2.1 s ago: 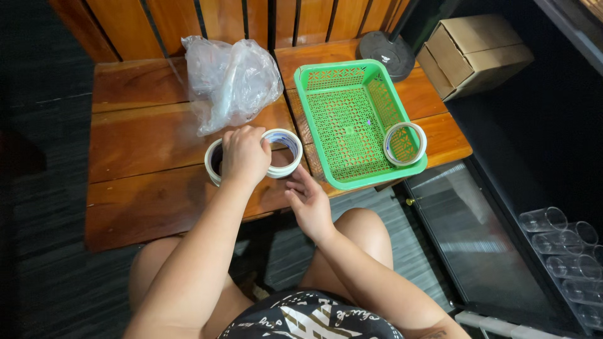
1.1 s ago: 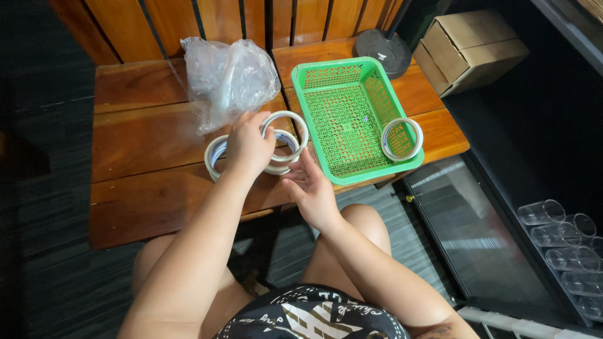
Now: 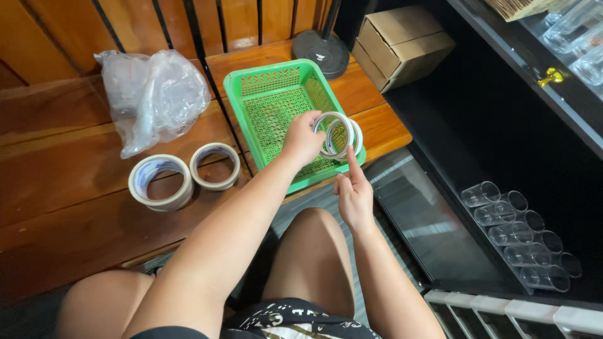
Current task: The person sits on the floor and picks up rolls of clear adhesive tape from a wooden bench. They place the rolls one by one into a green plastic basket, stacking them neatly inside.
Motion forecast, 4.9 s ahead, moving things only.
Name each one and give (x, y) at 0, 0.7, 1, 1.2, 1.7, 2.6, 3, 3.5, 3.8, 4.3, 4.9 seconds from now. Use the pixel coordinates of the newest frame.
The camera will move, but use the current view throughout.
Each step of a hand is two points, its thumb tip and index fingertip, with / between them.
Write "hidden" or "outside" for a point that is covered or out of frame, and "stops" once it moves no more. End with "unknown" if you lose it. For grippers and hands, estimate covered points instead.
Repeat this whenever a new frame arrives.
roll of adhesive tape: (333, 135) (338, 140) (338, 139) (338, 139) (338, 139) (338, 143) stops
left hand: (321, 134)/(321, 113) (331, 141)/(326, 123) (334, 139)/(328, 121) (335, 140)/(327, 120) (334, 139)/(327, 118) (326, 134)/(319, 120) (262, 136)/(259, 118) (127, 182)/(121, 169) (126, 183)/(118, 167) (133, 185)/(125, 169) (132, 186)/(124, 171)
right hand: (342, 178)/(347, 148) (341, 177)/(350, 150) (341, 176)/(352, 148) (340, 175)/(352, 148) (345, 175)/(357, 149) (343, 172)/(359, 149) (317, 171)/(334, 142) (237, 189)/(235, 171) (202, 193)/(200, 176) (183, 199)/(188, 177) (185, 202)/(189, 178)

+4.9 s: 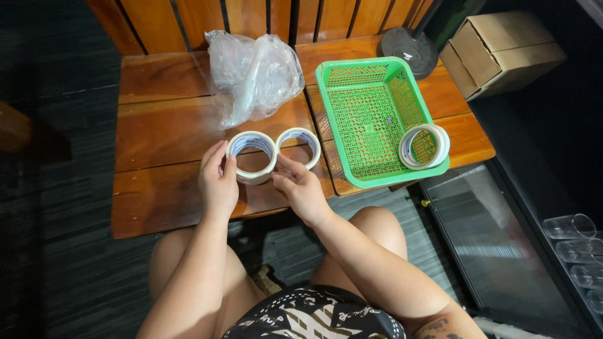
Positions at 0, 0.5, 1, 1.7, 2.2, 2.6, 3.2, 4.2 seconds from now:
roll of adhesive tape: (251, 154) (252, 155) (250, 153) (339, 133) (399, 133) (411, 142) (417, 147) (416, 147)
left hand: (231, 156)/(225, 141) (231, 157)/(225, 141) (230, 157)/(224, 141) (316, 138)/(314, 113) (385, 137)/(388, 109) (401, 142)/(402, 118) (411, 145)/(411, 123) (365, 125)/(360, 101)
right hand: (274, 179)/(278, 157) (274, 182)/(279, 155) (274, 183)/(278, 155) (358, 173)/(374, 142) (400, 185)/(425, 153) (404, 190)/(429, 159) (405, 192)/(434, 161) (376, 190)/(406, 154)

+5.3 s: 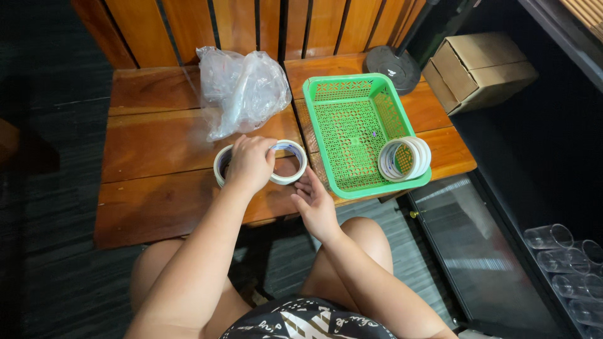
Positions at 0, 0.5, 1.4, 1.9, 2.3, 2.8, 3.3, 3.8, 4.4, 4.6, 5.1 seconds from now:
roll of adhesive tape: (285, 161) (284, 162) (285, 161) (285, 162) (285, 161) (285, 162) (285, 161) (285, 161) (301, 149) (328, 149) (381, 150)
left hand: (274, 150)/(278, 142) (273, 151)/(277, 144) (269, 150)/(276, 144) (271, 150)/(276, 144) (272, 151)/(276, 144) (272, 151)/(276, 143) (274, 152)/(277, 141) (276, 154)/(275, 143) (288, 142)/(289, 125) (314, 142)/(313, 122) (371, 148)/(369, 127)
right hand: (292, 197)/(309, 167) (293, 199)/(310, 167) (292, 200)/(310, 167) (293, 200)/(310, 168) (292, 200)/(310, 168) (293, 200)/(310, 167) (293, 197)/(307, 170) (292, 194)/(306, 169) (307, 192)/(324, 161) (333, 193)/(355, 160) (383, 196)/(407, 163)

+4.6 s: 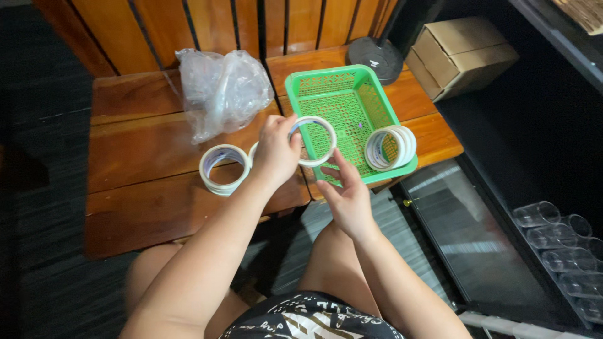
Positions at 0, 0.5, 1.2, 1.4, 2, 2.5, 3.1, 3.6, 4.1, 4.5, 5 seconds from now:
roll of adhesive tape: (312, 141) (363, 139) (376, 146) (378, 147) stops
left hand: (298, 135)/(295, 116) (356, 138)/(352, 117) (368, 145)/(370, 122) (370, 146)/(372, 124) (377, 149)/(376, 126) (370, 140)/(363, 116) (260, 135)/(260, 128) (265, 148)/(263, 136) stops
right hand: (319, 185)/(338, 150) (369, 185)/(391, 150) (379, 191)/(393, 157) (379, 192)/(393, 158) (381, 193)/(397, 160) (371, 186)/(395, 155) (287, 204)/(291, 182) (282, 188)/(292, 166) stops

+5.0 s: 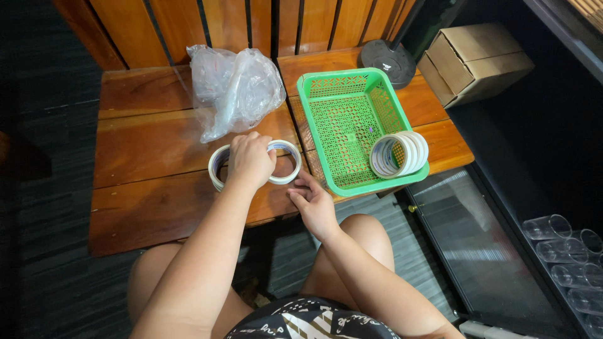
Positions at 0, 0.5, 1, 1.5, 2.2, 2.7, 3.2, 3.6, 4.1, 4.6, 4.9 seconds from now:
roll of adhesive tape: (280, 161) (280, 162) (280, 162) (280, 159) (306, 144) (364, 145) (379, 154) (384, 156) stops
left hand: (275, 151)/(270, 141) (274, 151)/(268, 145) (275, 153)/(268, 149) (275, 149)/(271, 142) (297, 133)/(295, 119) (351, 140)/(355, 121) (370, 148)/(373, 132) (375, 150)/(377, 133) (378, 152)/(379, 135) (381, 154)/(376, 135) (376, 146)/(367, 125)
right hand: (293, 194)/(301, 171) (289, 196)/(299, 172) (288, 197)/(299, 173) (286, 198)/(300, 172) (308, 192)/(329, 161) (365, 192)/(389, 160) (386, 197)/(397, 167) (386, 199)/(402, 168) (387, 200)/(404, 170) (385, 198)/(406, 170) (382, 193)/(407, 166)

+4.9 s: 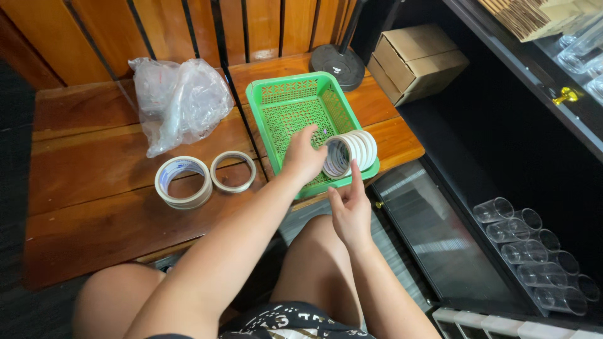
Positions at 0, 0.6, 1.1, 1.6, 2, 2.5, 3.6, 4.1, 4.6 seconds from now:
roll of adhesive tape: (233, 171) (233, 171) (233, 171) (230, 172) (231, 171) (231, 171) (234, 155) (301, 147) (327, 157)
left hand: (325, 147)/(316, 127) (231, 156)/(230, 149) (228, 162)/(226, 152) (228, 164)/(225, 155) (229, 163)/(226, 152) (230, 164)/(226, 151) (228, 148)/(225, 130) (295, 143)/(296, 118) (322, 150)/(324, 132)
right hand: (333, 192)/(355, 164) (249, 217)/(253, 194) (242, 197)/(253, 182) (247, 198)/(255, 179) (246, 197)/(254, 179) (245, 197)/(255, 178) (251, 193)/(264, 162) (311, 195)/(325, 158) (332, 198)/(343, 163)

